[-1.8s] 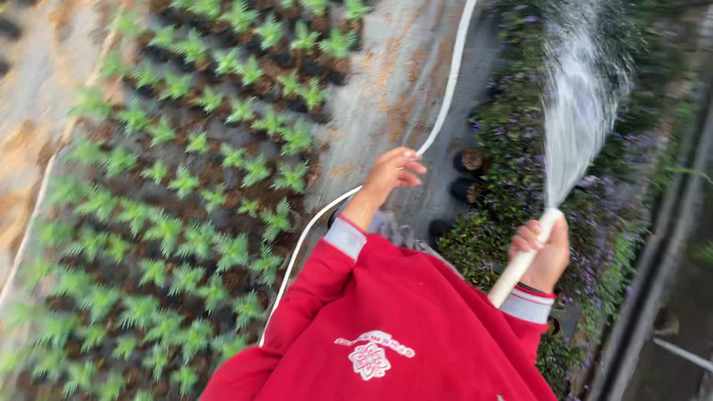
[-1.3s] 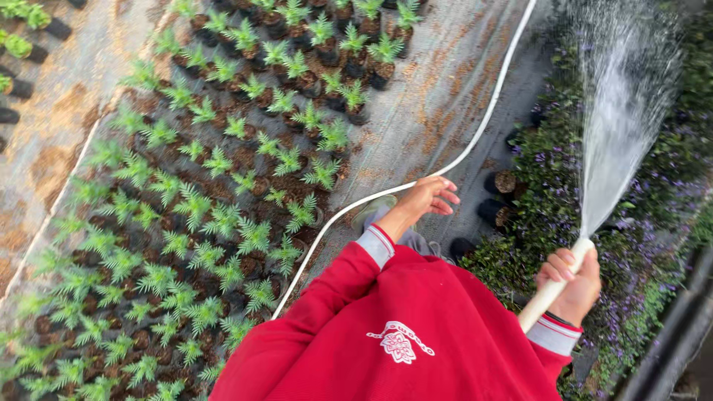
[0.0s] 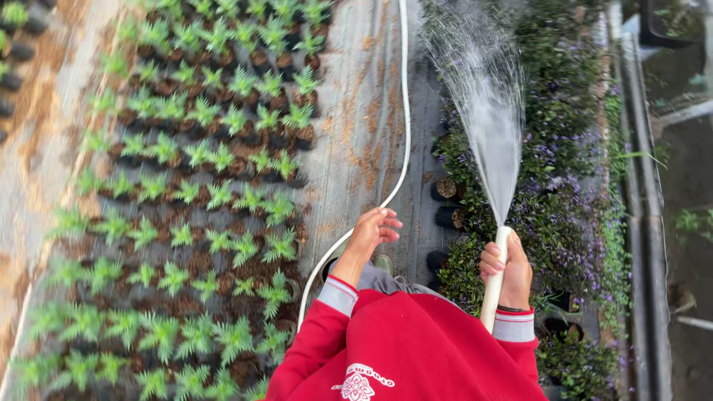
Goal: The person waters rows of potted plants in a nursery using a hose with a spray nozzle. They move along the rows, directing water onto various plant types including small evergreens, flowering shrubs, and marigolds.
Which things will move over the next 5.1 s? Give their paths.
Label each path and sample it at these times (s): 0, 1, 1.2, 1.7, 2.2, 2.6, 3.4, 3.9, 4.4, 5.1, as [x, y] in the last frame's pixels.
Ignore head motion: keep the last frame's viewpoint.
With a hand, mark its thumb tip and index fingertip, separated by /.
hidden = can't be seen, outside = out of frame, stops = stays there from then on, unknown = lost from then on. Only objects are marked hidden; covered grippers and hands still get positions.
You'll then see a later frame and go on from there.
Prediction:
white garden hose with spray end: [496, 278] [482, 286] [482, 287] [499, 299] [480, 293] [485, 293] [507, 303] [507, 302] [487, 292] [418, 299]
left hand: [382, 210]/[392, 213] [408, 204]/[418, 210] [404, 203]/[414, 208] [413, 205]/[422, 211] [415, 207]/[425, 212] [417, 205]/[427, 211] [419, 205]/[428, 210] [420, 205]/[428, 211] [392, 222]/[399, 229] [338, 200]/[347, 207]
right hand: [513, 236]/[506, 232] [502, 247]/[497, 243] [502, 247]/[497, 243] [525, 263]/[523, 258] [499, 256]/[493, 250] [506, 257]/[500, 253] [537, 270]/[534, 265] [537, 270]/[534, 262] [519, 259]/[514, 252] [452, 271]/[452, 264]

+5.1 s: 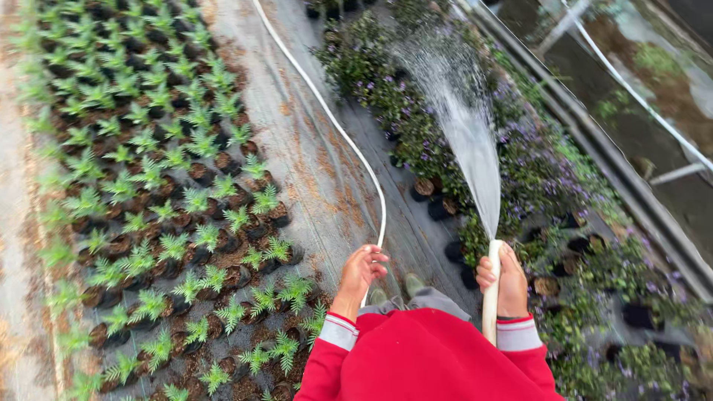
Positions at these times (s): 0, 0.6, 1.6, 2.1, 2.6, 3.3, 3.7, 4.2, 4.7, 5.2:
white garden hose with spray end: [491, 291] [472, 301] [487, 253] [505, 221] [458, 192] [404, 135] [409, 87] [395, 45] [349, 33] outside
left hand: [367, 249]/[377, 250] [339, 261]/[350, 261] [354, 212]/[364, 212] [376, 178]/[385, 180] [363, 167]/[372, 167] [291, 127]/[300, 128] [293, 76]/[301, 77] [277, 71]/[285, 73] [216, 21]/[225, 22] outside
right hand: [503, 250]/[499, 244] [486, 255]/[483, 253] [499, 209]/[494, 206] [514, 181]/[510, 179] [456, 159]/[452, 157] [405, 104]/[402, 104] [409, 61]/[406, 64] [394, 24]/[391, 27] [353, 16]/[349, 22] outside

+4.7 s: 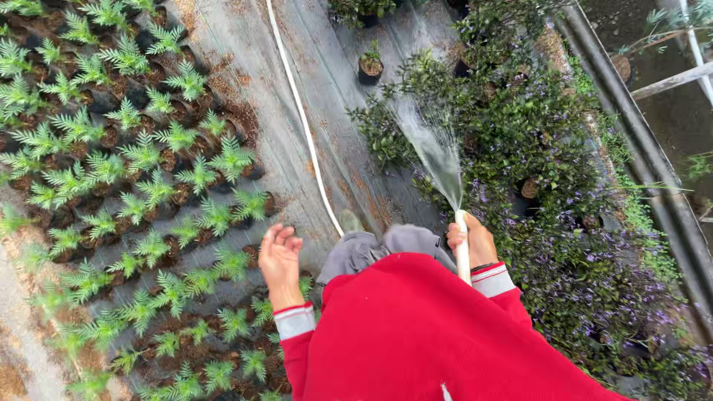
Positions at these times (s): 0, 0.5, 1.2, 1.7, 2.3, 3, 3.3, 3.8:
white garden hose with spray end: [462, 250] [422, 195] outside outside outside outside outside outside
left hand: [268, 237]/[280, 230] [230, 97]/[244, 95] outside outside outside outside outside outside
right hand: [465, 216]/[459, 225] [440, 151]/[437, 151] outside outside outside outside outside outside

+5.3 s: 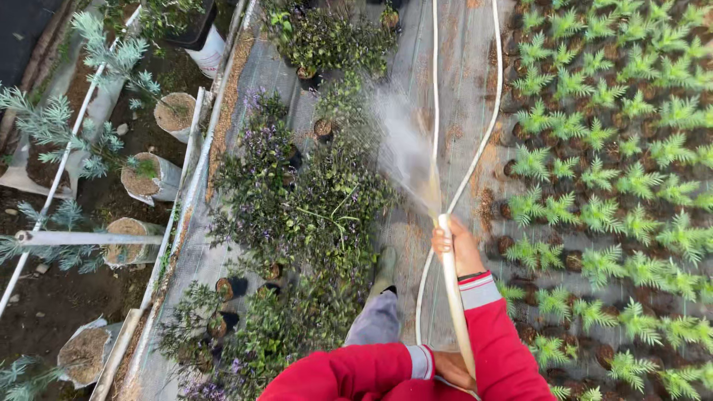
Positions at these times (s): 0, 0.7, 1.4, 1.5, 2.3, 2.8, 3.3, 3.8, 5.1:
white garden hose with spray end: [452, 284] [408, 196] [329, 170] [303, 171] [387, 129] [447, 123] [450, 140] [456, 146] [478, 94]
left hand: [487, 388]/[504, 383] [401, 220]/[415, 225] [333, 177]/[350, 182] [301, 173]/[317, 175] [354, 58]/[360, 58] [437, 41]/[436, 41] [445, 57]/[444, 55] [455, 63]/[455, 63] outside
right hand: [447, 217]/[440, 222] [394, 125]/[391, 129] [371, 141]/[365, 136] [379, 179]/[367, 179] [412, 208]/[416, 217] [441, 212]/[438, 225] [461, 211]/[434, 213] [457, 214]/[435, 223] [483, 163]/[456, 173]

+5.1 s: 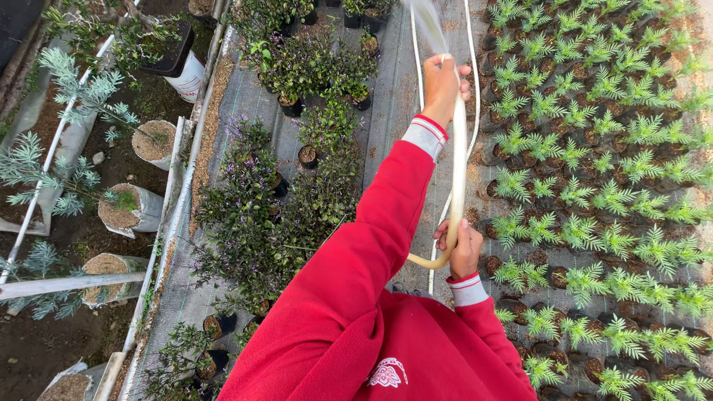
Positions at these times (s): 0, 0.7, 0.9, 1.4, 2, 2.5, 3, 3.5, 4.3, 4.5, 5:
white garden hose with spray end: [459, 150] [456, 155] [455, 159] [458, 196] [470, 217] [476, 263] [502, 283] [520, 280] [506, 275] [493, 273] [456, 271]
left hand: [449, 57]/[447, 58] [446, 67]/[444, 68] [446, 70]/[444, 70] [443, 118]/[444, 120] [459, 140]/[460, 140] [464, 189]/[467, 189] [493, 207]/[493, 205] [509, 192]/[507, 191] [490, 192]/[489, 190] [473, 194]/[474, 191] [428, 192]/[428, 190]
right hand: [468, 220]/[442, 228] [463, 228]/[438, 235] [463, 231]/[438, 238] [467, 268]/[445, 275] [476, 294]/[454, 298] [487, 344]/[467, 347] [510, 361]/[486, 363] [529, 360]/[501, 360] [519, 349]/[493, 352] [509, 348]/[484, 347] [480, 346]/[460, 345]

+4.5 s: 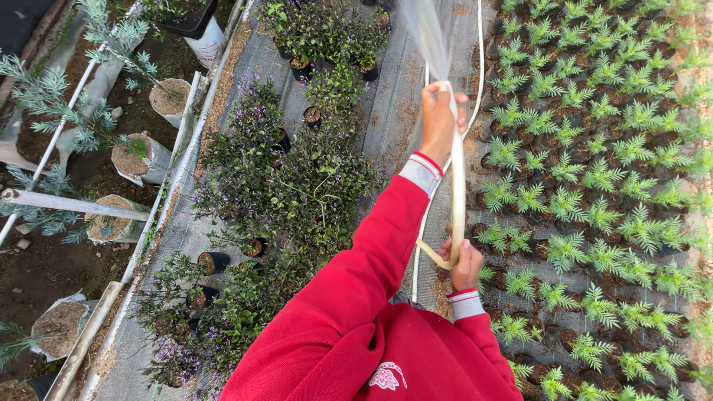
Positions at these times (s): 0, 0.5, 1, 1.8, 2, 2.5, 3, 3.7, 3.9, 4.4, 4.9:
white garden hose with spray end: [458, 167] [425, 165] [419, 169] [411, 173] [410, 174] [409, 177] [397, 186] [397, 187] [397, 188] [395, 189] [394, 202]
left hand: [444, 87]/[446, 87] [405, 89]/[407, 89] [396, 93]/[398, 94] [385, 101]/[389, 102] [385, 101]/[388, 102] [381, 104]/[385, 106] [365, 124]/[368, 124] [363, 125]/[368, 125] [364, 126]/[367, 126] [363, 129]/[367, 129] [362, 146]/[364, 146]
right hand: [467, 240]/[446, 244] [441, 234]/[424, 239] [438, 234]/[423, 239] [433, 237]/[419, 244] [432, 238]/[419, 245] [432, 240]/[419, 246] [431, 244]/[417, 253] [430, 244]/[417, 254] [430, 244]/[416, 254] [430, 247]/[416, 255] [432, 253]/[421, 263]

